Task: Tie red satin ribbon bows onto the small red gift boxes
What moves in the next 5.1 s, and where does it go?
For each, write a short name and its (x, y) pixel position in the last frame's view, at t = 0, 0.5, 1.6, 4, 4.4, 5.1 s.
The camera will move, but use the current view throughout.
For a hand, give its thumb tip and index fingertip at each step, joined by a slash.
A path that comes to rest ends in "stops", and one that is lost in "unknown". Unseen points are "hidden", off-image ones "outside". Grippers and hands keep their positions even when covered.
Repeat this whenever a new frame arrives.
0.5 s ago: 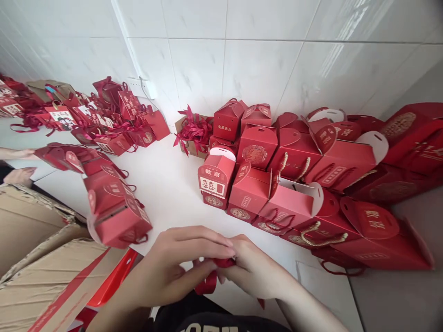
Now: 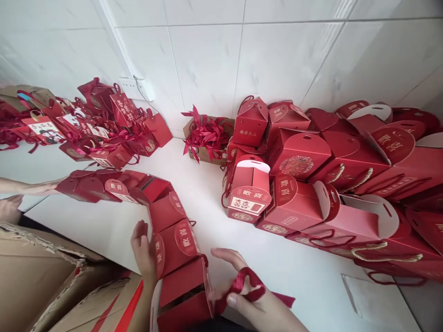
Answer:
red satin ribbon: (248, 286) (270, 273) (301, 289) (299, 279) (307, 288) (265, 311)
small red double-happiness gift box: (183, 293) (235, 262) (249, 265) stops
small red double-happiness gift box: (176, 247) (209, 218) (221, 226) stops
small red double-happiness gift box: (166, 211) (186, 194) (215, 192) (215, 192) (215, 192) hidden
small dark red box with gold emblem: (151, 189) (151, 189) (185, 176) (215, 156) (219, 157) (219, 157)
small red double-happiness gift box: (123, 187) (123, 187) (167, 177) (206, 167) stops
small dark red box with gold emblem: (96, 186) (96, 186) (146, 173) hidden hidden hidden
left hand: (157, 232)/(146, 214) (213, 229)/(194, 212) (143, 171)/(131, 169) (203, 138)/(204, 147) (199, 155)/(197, 148) unknown
right hand: (225, 302)/(208, 289) (258, 262)/(253, 239) (284, 267)/(271, 255) (287, 266)/(272, 254) (292, 271)/(277, 262) (253, 295)/(239, 281)

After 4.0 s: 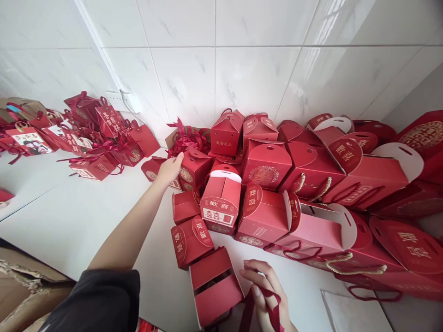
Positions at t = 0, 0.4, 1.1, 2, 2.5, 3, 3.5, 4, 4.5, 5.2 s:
red satin ribbon: (267, 302) (274, 313) outside outside (232, 308) (127, 289) (158, 220) (170, 219) (145, 292) outside
small red double-happiness gift box: (216, 286) (216, 286) (216, 284) (216, 284) (218, 264) (165, 214) (187, 196) (189, 196) (186, 205) (191, 197)
small red double-happiness gift box: (192, 242) (192, 242) (192, 242) (192, 242) (190, 236) (171, 206) (160, 188) stops
small red double-happiness gift box: (186, 206) (186, 206) hidden (166, 156) (166, 156) (166, 156) (166, 156) (166, 156) (138, 149) (155, 168)
left hand: (182, 151)/(185, 160) (172, 169)/(173, 161) unknown
right hand: (255, 287)/(242, 274) (260, 293)/(246, 282) (221, 322)/(205, 306) (231, 308)/(214, 291) (230, 294)/(215, 272) (152, 252)/(139, 240) (168, 214)/(163, 198) (177, 217)/(176, 198) (162, 265)/(146, 251) outside

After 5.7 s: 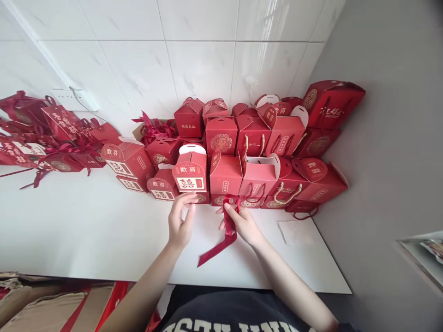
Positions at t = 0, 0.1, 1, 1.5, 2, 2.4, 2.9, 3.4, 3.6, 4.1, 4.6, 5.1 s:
red satin ribbon: (228, 228) (226, 235) (229, 216) (242, 199) (242, 173) (231, 170) (212, 172) (210, 176) (216, 177) (213, 172) (210, 153) (199, 172)
left hand: (191, 206)/(191, 196) (203, 211)/(203, 202) (185, 223)/(175, 224) (228, 198)/(232, 206) (224, 193)/(224, 200) (215, 173)/(216, 189) (220, 178)/(223, 181) (209, 171)/(222, 178) (213, 172)/(219, 184) (208, 164)/(205, 181) (180, 143)/(187, 140) (201, 178)/(210, 189)
right hand: (225, 204)/(217, 215) (224, 208)/(217, 222) (280, 203)/(286, 212) (270, 158)/(270, 151) (266, 148)/(269, 144) (263, 150)/(265, 148) (224, 176)/(218, 160) (211, 184)/(206, 191) (214, 189)/(208, 201) (214, 185)/(212, 199) (240, 175)/(235, 184) (256, 189)/(245, 175)

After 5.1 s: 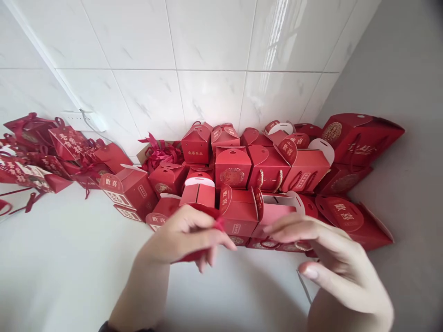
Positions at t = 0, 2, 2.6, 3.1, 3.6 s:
red satin ribbon: (215, 226) (265, 225) (268, 240) (252, 277) (251, 229)
left hand: (218, 239)/(228, 251) (229, 243)/(228, 244) (206, 250)/(180, 249) (208, 246)/(207, 253) (208, 212)/(204, 193)
right hand: (297, 269)/(279, 244) (346, 229)/(313, 217) (336, 227)/(333, 215) (312, 273)/(288, 237) (250, 218)/(241, 208)

